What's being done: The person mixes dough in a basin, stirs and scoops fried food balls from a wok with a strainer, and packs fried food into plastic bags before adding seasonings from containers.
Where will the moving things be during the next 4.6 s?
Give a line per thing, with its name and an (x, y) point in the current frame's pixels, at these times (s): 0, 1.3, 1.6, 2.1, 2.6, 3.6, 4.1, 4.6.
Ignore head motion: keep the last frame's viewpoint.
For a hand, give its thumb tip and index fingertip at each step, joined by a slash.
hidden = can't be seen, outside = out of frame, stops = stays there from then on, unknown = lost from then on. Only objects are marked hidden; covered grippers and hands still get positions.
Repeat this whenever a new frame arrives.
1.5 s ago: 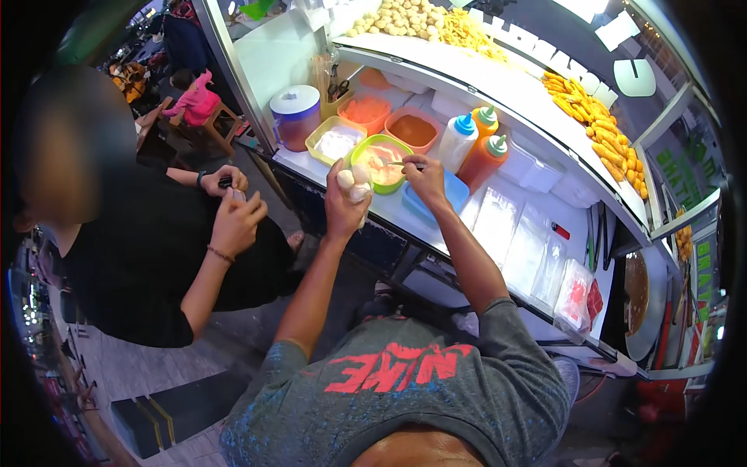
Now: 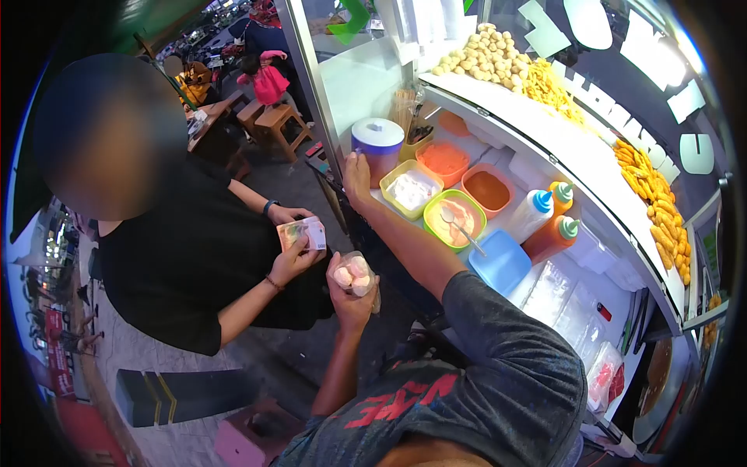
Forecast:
clear plastic bag of fried balls: (354, 276) (558, 326) (554, 324) (452, 294) (335, 270) (555, 263) (652, 202) (640, 203)
sauce pitcher with white lid: (377, 149) (626, 331) (628, 317) (533, 227) (367, 152) (384, 147) stops
left hand: (378, 280)/(339, 257) (558, 357)/(572, 308) (555, 357)/(567, 308) (470, 324)/(449, 268) (364, 280)/(321, 243) (563, 277)/(565, 231) (608, 308)/(627, 259) (556, 323)/(570, 301)
right hand: (354, 153)/(349, 161) (658, 338)/(674, 349) (667, 319)/(680, 333) (588, 207)/(576, 195) (381, 145)/(371, 159) (591, 254)/(586, 256) (661, 187)/(662, 189) (648, 202)/(648, 206)

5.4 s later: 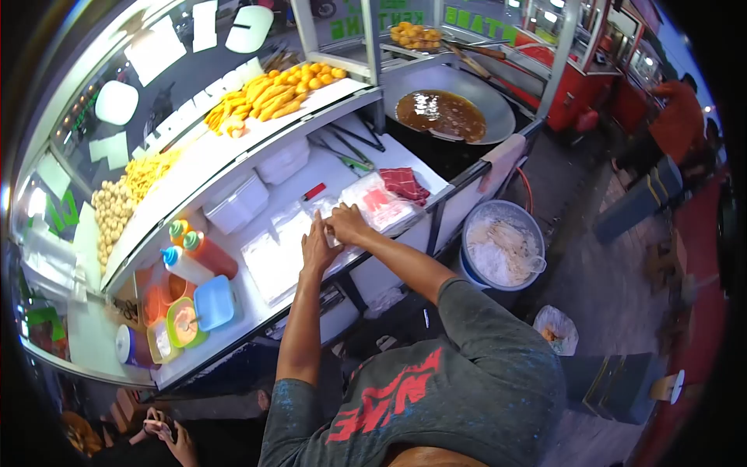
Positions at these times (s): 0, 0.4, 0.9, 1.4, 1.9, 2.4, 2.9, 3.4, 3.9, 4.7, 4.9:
small clear plastic bag: (331, 224) (336, 223) (318, 220) (306, 230) (333, 225) (324, 217) (266, 239) (195, 262) (112, 221) (111, 217) (109, 223)
translucent white plastic scoop: hidden hidden hidden hidden hidden hidden hidden hidden hidden (126, 197) (139, 206)
left hand: (345, 248)/(314, 209) (347, 246)/(312, 212) (313, 224)/(309, 222) (245, 242)/(265, 258) (329, 228)/(322, 226) (327, 222)/(322, 226) (260, 234)/(263, 247) (183, 252)/(190, 267) (105, 233)/(104, 234) (103, 224)/(104, 220) (102, 229)/(102, 223)
right hand: (333, 231)/(329, 229) (328, 201)/(329, 200) (321, 200)/(328, 209) (321, 208)/(323, 213) (344, 222)/(337, 222) (327, 209)/(330, 199) (283, 246)/(257, 217) (189, 272)/(205, 253) (113, 212)/(114, 207) (110, 215)/(114, 211) (146, 195)/(147, 190)

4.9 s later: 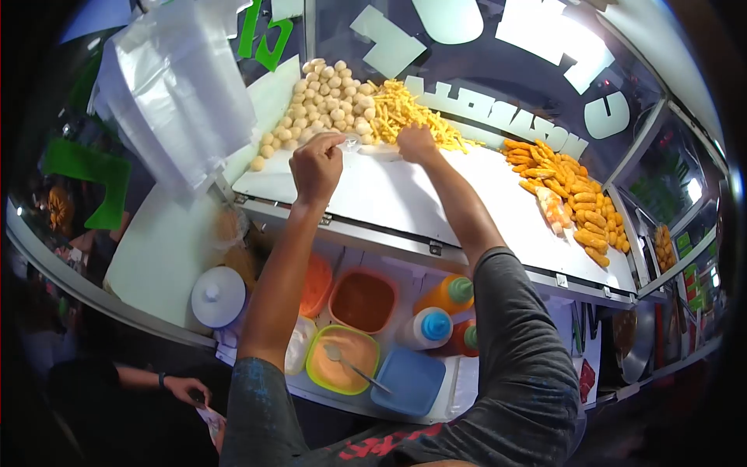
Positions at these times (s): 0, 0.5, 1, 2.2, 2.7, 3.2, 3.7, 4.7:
small clear plastic bag: (348, 146) (386, 138) (394, 125) (400, 131) (393, 129) (389, 134) stops
translucent white plastic scoop: (381, 149) (424, 150) (412, 99) (444, 135) (415, 90) (420, 128) (414, 84) (439, 91)
left hand: (332, 143)/(340, 135) (384, 145)/(385, 131) (400, 118)/(385, 108) (411, 123)/(397, 112) (402, 117)/(381, 109) (400, 121)/(384, 112) (392, 115)/(375, 109) (396, 113)/(377, 105)
right hand: (401, 148)/(405, 142) (448, 152)/(445, 152) (443, 88)/(439, 89) (463, 142)/(461, 140) (447, 87)/(445, 89) (440, 132)/(440, 130) (445, 81)/(440, 83) (468, 89)/(463, 89)

